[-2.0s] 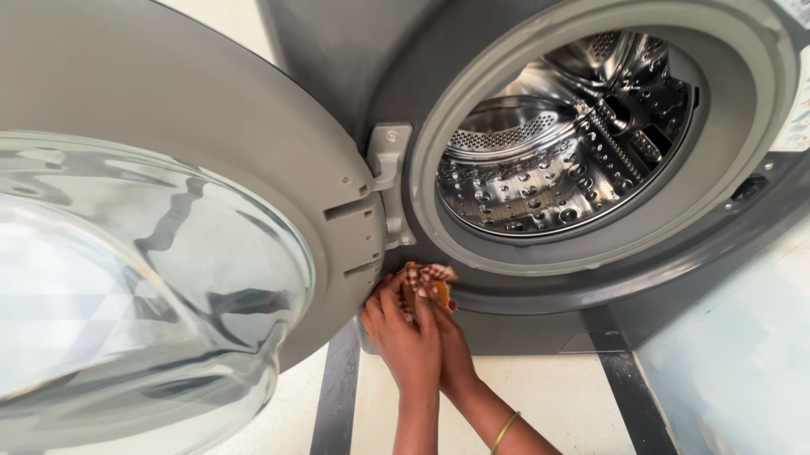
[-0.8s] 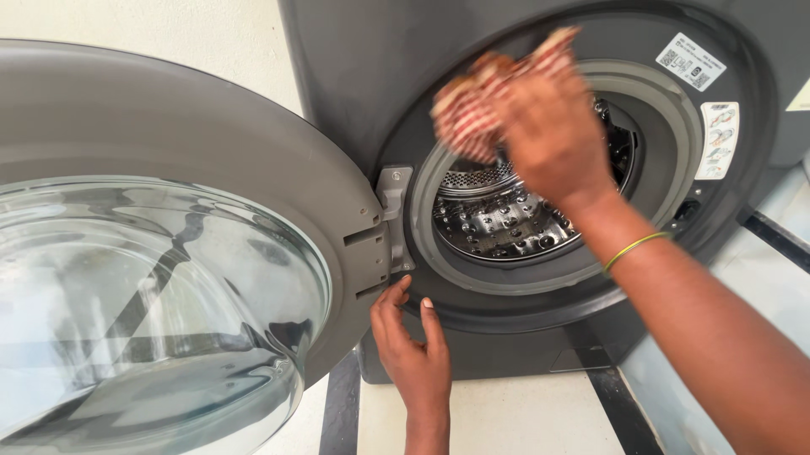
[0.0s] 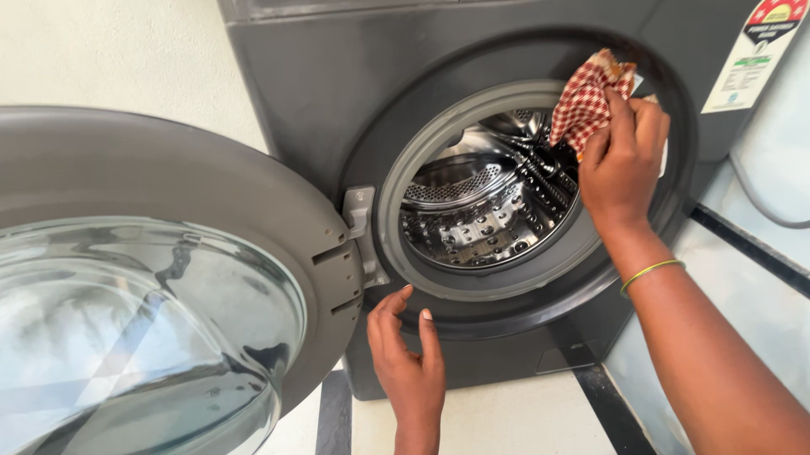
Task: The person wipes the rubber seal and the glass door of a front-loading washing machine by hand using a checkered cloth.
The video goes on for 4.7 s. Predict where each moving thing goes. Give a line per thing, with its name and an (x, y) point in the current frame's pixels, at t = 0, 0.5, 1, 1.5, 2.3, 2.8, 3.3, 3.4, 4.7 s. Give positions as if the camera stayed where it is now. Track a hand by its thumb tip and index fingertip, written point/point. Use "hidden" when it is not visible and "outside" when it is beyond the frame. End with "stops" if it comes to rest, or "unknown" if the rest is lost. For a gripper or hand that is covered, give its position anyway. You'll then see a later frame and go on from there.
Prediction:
red and white checkered cloth: (591, 101) (539, 98) (588, 111) (571, 89) (622, 198) (627, 215) (629, 248) (612, 267) (584, 321)
left hand: (424, 315)/(411, 293) (435, 284)/(411, 246) (432, 262)/(409, 215) (436, 198)/(430, 137) (433, 188)/(427, 127) (431, 191)/(428, 127) (434, 191)/(428, 130) (434, 190)/(428, 130) (427, 365)/(400, 318)
right hand: (607, 130)/(608, 97) (539, 136)/(533, 79) (591, 151)/(623, 96) (503, 122)/(522, 62) (596, 207)/(645, 182) (636, 223)/(647, 206) (593, 248)/(625, 224) (576, 267)/(608, 247) (567, 330)/(561, 312)

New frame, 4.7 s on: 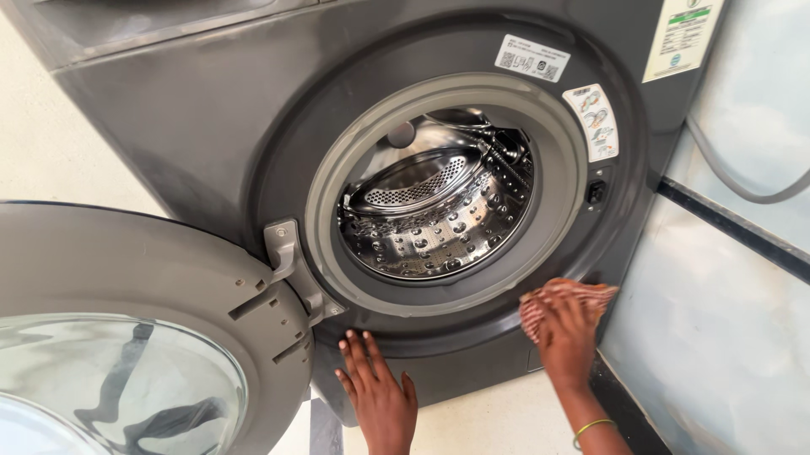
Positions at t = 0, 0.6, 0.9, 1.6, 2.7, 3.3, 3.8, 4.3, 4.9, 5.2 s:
red and white checkered cloth: (563, 307) (538, 312) (525, 323) (544, 305) (510, 310) (431, 336) (480, 320) (429, 325) (342, 319) (325, 326)
left hand: (401, 375)/(366, 330) (412, 387)/(394, 338) (409, 387)/(394, 339) (413, 399)/(397, 341) (403, 392)/(394, 341) (407, 392)/(393, 354) (403, 393)/(392, 340) (401, 360)/(384, 337) (345, 348)/(330, 327) (294, 352)/(280, 329)
right hand: (547, 318)/(539, 300) (543, 311)/(540, 298) (522, 325)/(520, 308) (536, 317)/(544, 285) (479, 326)/(495, 304) (425, 358)/(411, 329) (465, 338)/(461, 313) (413, 355)/(409, 324) (318, 365)/(323, 331) (324, 336)/(325, 306)

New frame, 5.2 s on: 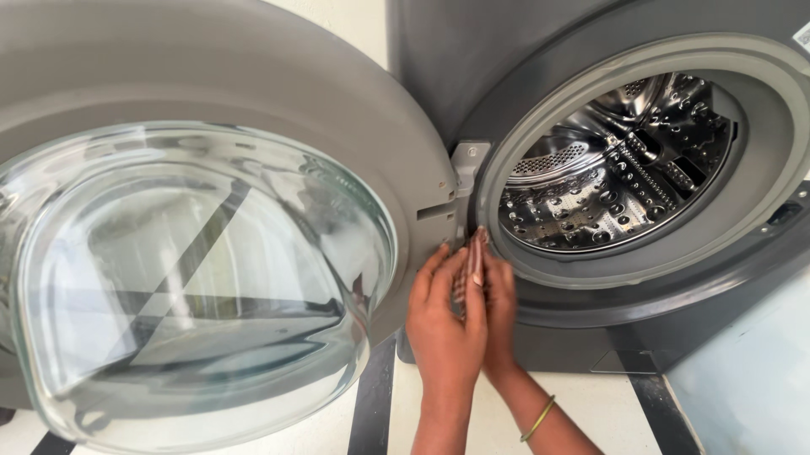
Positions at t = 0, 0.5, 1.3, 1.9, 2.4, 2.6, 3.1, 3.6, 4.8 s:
red and white checkered cloth: (471, 268) (493, 169) (478, 231) (499, 301) (563, 80) (542, 113) (603, 61) (579, 82) (804, 46)
left hand: (471, 279)/(461, 252) (454, 282)/(442, 252) (464, 295)/(447, 261) (463, 307)/(450, 271) (469, 309)/(450, 272) (469, 309)/(450, 273) (468, 309)/(450, 271) (487, 292)/(477, 263) (524, 307)/(515, 275)
right hand: (470, 277)/(475, 249) (477, 203)/(487, 164) (469, 273)/(476, 237) (509, 286)/(494, 279) (553, 123)/(565, 68) (522, 148)/(502, 113) (603, 95)/(585, 82) (572, 117)/(554, 91) (767, 98)/(795, 55)

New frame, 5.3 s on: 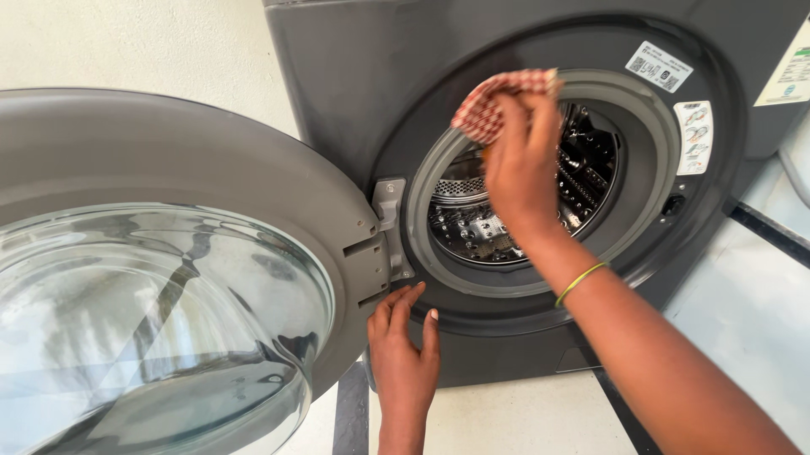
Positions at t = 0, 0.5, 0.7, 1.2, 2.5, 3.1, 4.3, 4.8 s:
red and white checkered cloth: (501, 101) (425, 222) (424, 236) (442, 269) (133, 287) outside (87, 180) (64, 163)
round grey washer door with glass: (127, 329) (127, 329) (127, 329) (127, 329) (127, 329) (127, 329) (95, 402) (69, 400)
left hand: (431, 314)/(420, 287) (424, 314)/(412, 287) (422, 316)/(410, 288) (423, 316)/(410, 289) outside outside outside outside
right hand: (502, 132)/(499, 95) (429, 249)/(417, 224) (431, 265)/(415, 242) (453, 293)/(437, 279) (139, 347)/(91, 257) outside outside/(124, 166) outside/(69, 127)

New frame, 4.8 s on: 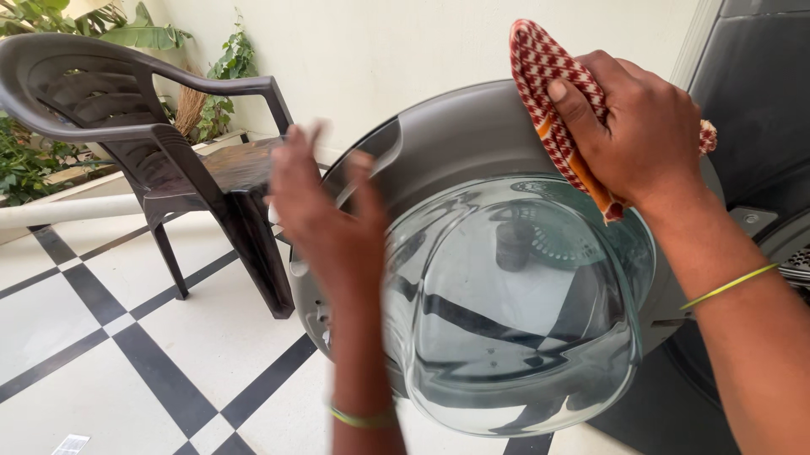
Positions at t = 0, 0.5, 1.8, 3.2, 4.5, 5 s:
red and white checkered cloth: (576, 114) (511, 152) (423, 253) (384, 294) (441, 213) (564, 289)
round grey washer door with glass: (509, 272) (512, 278) (510, 276) (529, 273) (525, 268) (523, 275)
left hand: (358, 155)/(317, 128) (299, 201)/(323, 200) (483, 273)/(425, 209) (408, 303)/(372, 282) (509, 219)/(461, 171) (645, 309)/(609, 246)
right hand: (557, 87)/(574, 89) (459, 179)/(465, 92) (497, 115)/(496, 93) (592, 70)/(601, 91) (584, 64)/(594, 102) (584, 62)/(599, 104)

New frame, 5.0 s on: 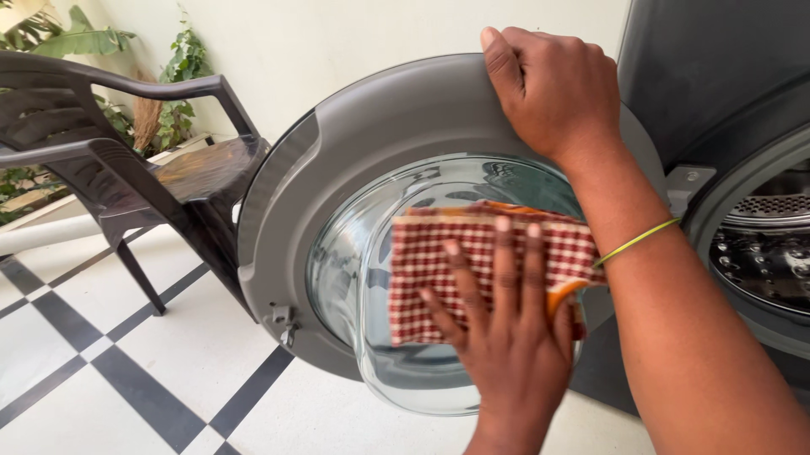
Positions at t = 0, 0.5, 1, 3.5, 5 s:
red and white checkered cloth: (487, 272) (418, 225) (426, 230) (490, 317) (359, 261)
round grey washer door with glass: (456, 259) (451, 254) (453, 256) (461, 236) (459, 248)
left hand: (564, 284)/(525, 226) (492, 236)/(442, 182) (497, 243)/(456, 191) (538, 349)/(504, 292) (406, 264)/(368, 219)
right hand: (485, 36)/(512, 79) (495, 42)/(520, 86) (500, 42)/(514, 68) (509, 69)/(528, 90) (515, 62)/(530, 85)

